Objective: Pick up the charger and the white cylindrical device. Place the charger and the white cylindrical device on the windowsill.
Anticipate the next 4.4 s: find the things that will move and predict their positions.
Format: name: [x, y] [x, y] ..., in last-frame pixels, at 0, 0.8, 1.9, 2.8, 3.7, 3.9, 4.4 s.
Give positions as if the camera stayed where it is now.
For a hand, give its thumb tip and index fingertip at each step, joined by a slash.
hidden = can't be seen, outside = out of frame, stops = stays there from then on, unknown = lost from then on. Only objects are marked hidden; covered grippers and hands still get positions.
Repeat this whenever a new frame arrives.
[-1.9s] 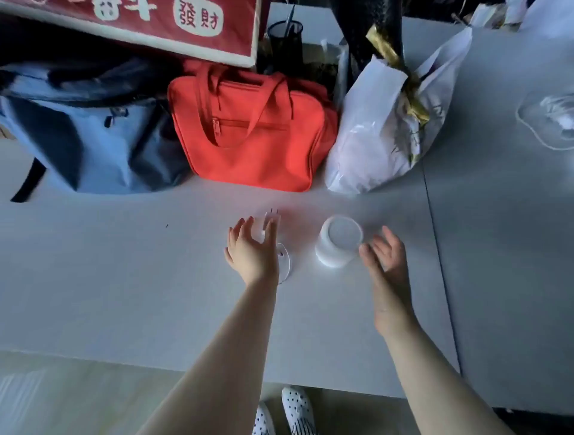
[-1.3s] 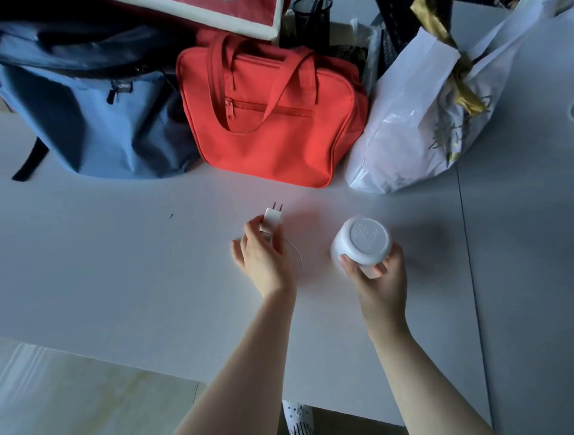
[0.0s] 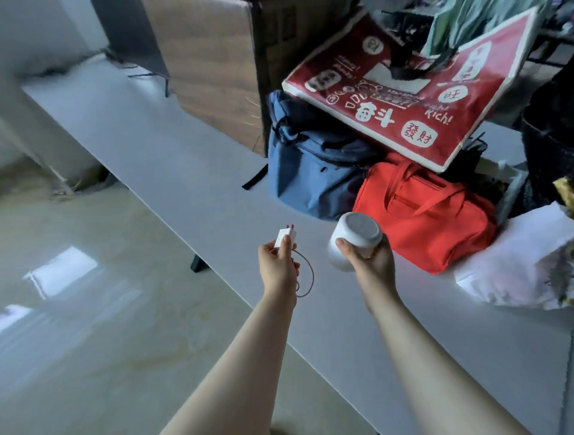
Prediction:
white charger with cable: [285, 238] [40, 204] outside outside outside outside outside
white cylindrical device: [355, 239] [116, 175] [13, 144] outside outside outside outside
left hand: [284, 236]/[285, 242] [40, 202]/[44, 209] outside outside outside outside outside
right hand: [338, 241]/[359, 225] [96, 180]/[125, 163] outside/[23, 136] outside outside outside outside

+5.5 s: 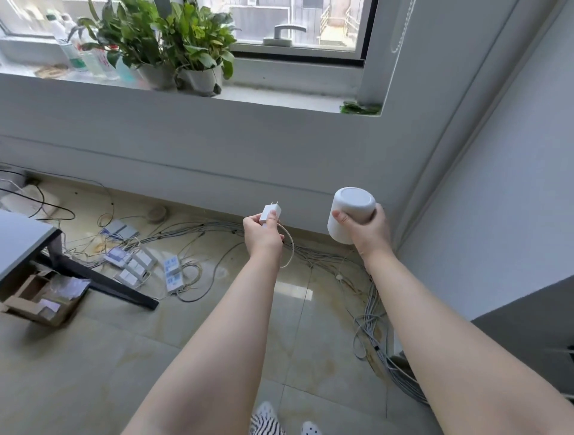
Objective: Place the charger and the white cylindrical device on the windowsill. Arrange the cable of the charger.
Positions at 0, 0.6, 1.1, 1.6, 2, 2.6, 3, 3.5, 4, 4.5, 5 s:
white charger with cable: [271, 213] [241, 134] [242, 104] [257, 79] [262, 77] [264, 79] [264, 76] [262, 76] [265, 75] [264, 71] [263, 69]
white cylindrical device: [351, 213] [286, 119] [279, 91] [290, 61] [292, 63] [290, 65] [290, 64] [289, 64] [274, 38] stops
left hand: [269, 210]/[265, 217] [239, 130]/[238, 137] [241, 101]/[239, 108] [257, 76]/[255, 83] [261, 76]/[258, 81] [262, 78]/[261, 83] [262, 75]/[261, 79] [262, 73]/[261, 78] [263, 74]/[265, 79] [266, 72]/[270, 76] [265, 71]/[270, 75]
right hand: [334, 210]/[358, 201] [283, 127]/[303, 125] [277, 101]/[295, 102] [286, 73]/[301, 76] [288, 77]/[303, 78] [287, 83]/[303, 82] [287, 83]/[303, 81] [287, 82]/[303, 82] [286, 61]/[294, 58] [261, 80]/[267, 80] [270, 74]/[269, 74]

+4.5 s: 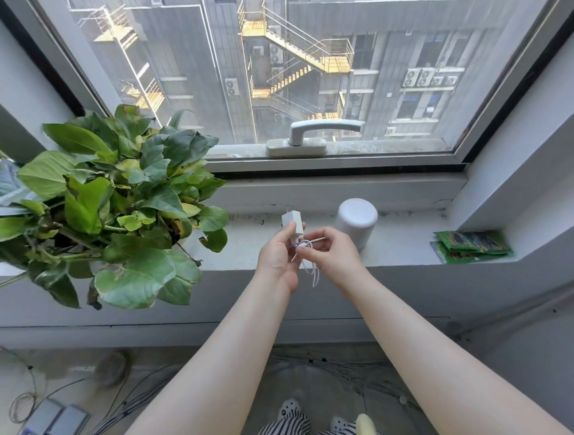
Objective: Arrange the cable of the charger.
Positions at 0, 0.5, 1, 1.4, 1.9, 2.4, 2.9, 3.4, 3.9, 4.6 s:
white charger with cable: [292, 222] [292, 219] [291, 218] [288, 214] [291, 211] [311, 212] [304, 215] [292, 210] [280, 206] [283, 208]
left hand: [297, 224]/[305, 227] [294, 221]/[304, 226] [294, 221]/[298, 226] [288, 218]/[294, 222] [291, 214]/[298, 221] [312, 213]/[315, 221] [305, 217]/[312, 229] [295, 216]/[301, 222] [283, 217]/[291, 218] [285, 223]/[287, 223]
right hand: [297, 251]/[303, 241] [313, 238]/[312, 239] [298, 250]/[299, 235] [304, 242]/[305, 243] [332, 243]/[327, 245] [328, 232]/[334, 239] [338, 232]/[339, 238] [333, 237]/[323, 245] [327, 238]/[309, 239] [324, 238]/[311, 234]

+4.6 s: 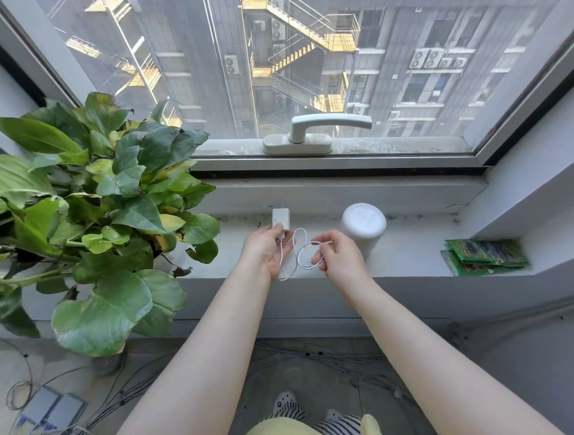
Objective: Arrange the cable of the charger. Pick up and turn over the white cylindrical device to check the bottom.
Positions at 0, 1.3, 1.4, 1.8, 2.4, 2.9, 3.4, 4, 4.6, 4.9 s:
white charger with cable: [281, 220] [281, 228] [282, 228] [282, 226] [302, 232] stops
white cylindrical device: [362, 229] [362, 229] [362, 229] [362, 229] [362, 229] [363, 229] [364, 229] [364, 230] [365, 241] [375, 240]
left hand: [283, 228]/[286, 228] [277, 233]/[272, 228] [277, 232]/[273, 227] [281, 231]/[275, 228] [317, 209]/[302, 197] [368, 221]/[350, 202] [362, 223]/[355, 209] [364, 220]/[353, 212] [364, 206]/[349, 229] [366, 216]/[354, 215]

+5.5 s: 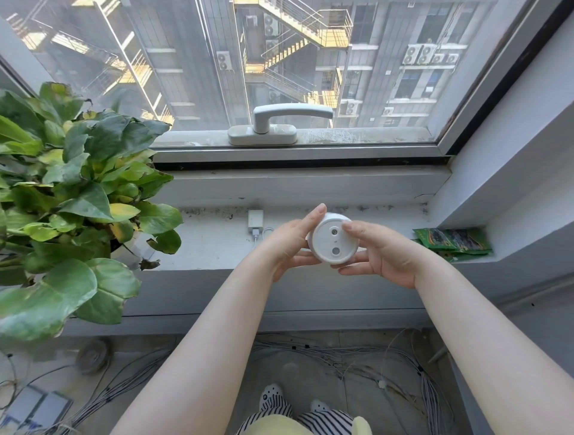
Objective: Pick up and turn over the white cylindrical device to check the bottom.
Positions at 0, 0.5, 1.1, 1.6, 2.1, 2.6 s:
left hand: [328, 207]/[334, 228] [330, 216]/[326, 234] [325, 213]/[319, 235] [324, 221]/[320, 237] [324, 220]/[314, 231] [322, 218]/[313, 231]
right hand: [340, 222]/[324, 230] [351, 199]/[330, 241] [343, 215]/[335, 228] stops

